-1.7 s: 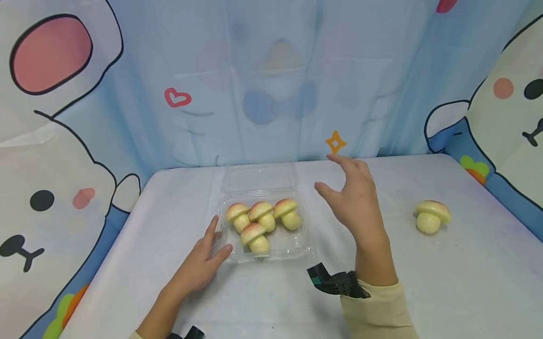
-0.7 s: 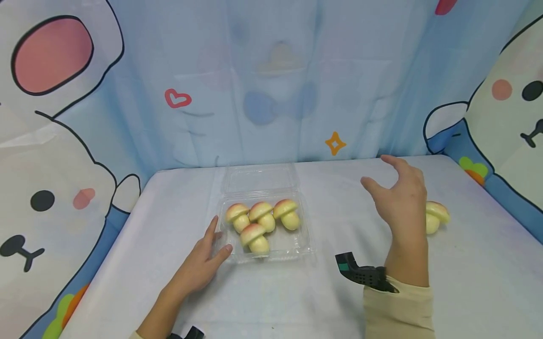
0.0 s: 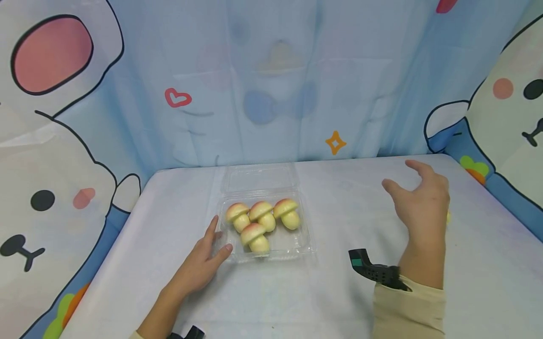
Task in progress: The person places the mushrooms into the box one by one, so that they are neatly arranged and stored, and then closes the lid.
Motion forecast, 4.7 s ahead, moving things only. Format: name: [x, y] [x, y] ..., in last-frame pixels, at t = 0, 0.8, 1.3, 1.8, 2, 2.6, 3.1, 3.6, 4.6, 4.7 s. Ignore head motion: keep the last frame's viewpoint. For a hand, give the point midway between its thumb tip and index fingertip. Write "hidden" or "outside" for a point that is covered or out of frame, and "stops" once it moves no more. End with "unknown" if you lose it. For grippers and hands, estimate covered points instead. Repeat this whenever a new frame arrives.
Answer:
yellow toy mushroom with pink cap: [432, 212] [432, 212] [432, 212] [432, 212] [432, 212] [428, 210] [428, 210] [429, 210] [421, 192] [421, 192]
right hand: [412, 169] [432, 182] [442, 189] [450, 200] [453, 205] [446, 209] [445, 210] [447, 209] [440, 192] [440, 191]

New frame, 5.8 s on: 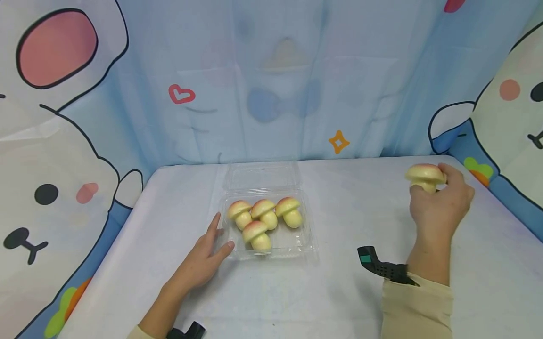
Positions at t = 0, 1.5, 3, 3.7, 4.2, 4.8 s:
yellow toy mushroom with pink cap: [426, 177] [376, 169] [333, 179] [318, 188] [306, 197] [292, 210]
right hand: [441, 174] [391, 165] [348, 176] [332, 184] [320, 193] [307, 207]

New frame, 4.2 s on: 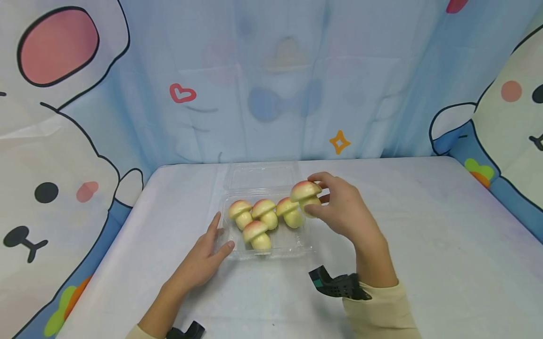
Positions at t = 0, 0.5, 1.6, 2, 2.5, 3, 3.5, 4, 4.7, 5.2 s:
yellow toy mushroom with pink cap: [307, 197] [293, 210] [281, 229] [279, 231] [279, 232] [281, 233] stops
right hand: [321, 193] [308, 207] [299, 226] [300, 228] [300, 228] [300, 226] [301, 212] [322, 192] [324, 187] [319, 190]

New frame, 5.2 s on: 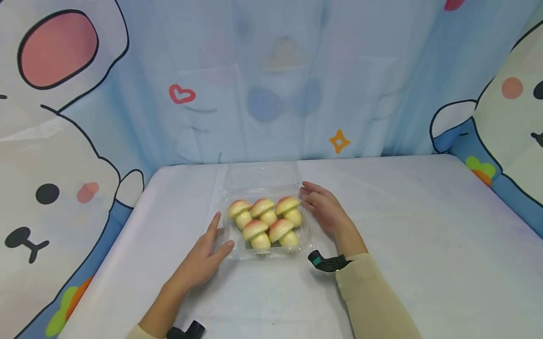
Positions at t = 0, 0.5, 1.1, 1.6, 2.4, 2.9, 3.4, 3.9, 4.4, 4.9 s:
right hand: [319, 189] [318, 188] [319, 188] [318, 188] [320, 189] [318, 191] [319, 197] [321, 203] [324, 215] [325, 215]

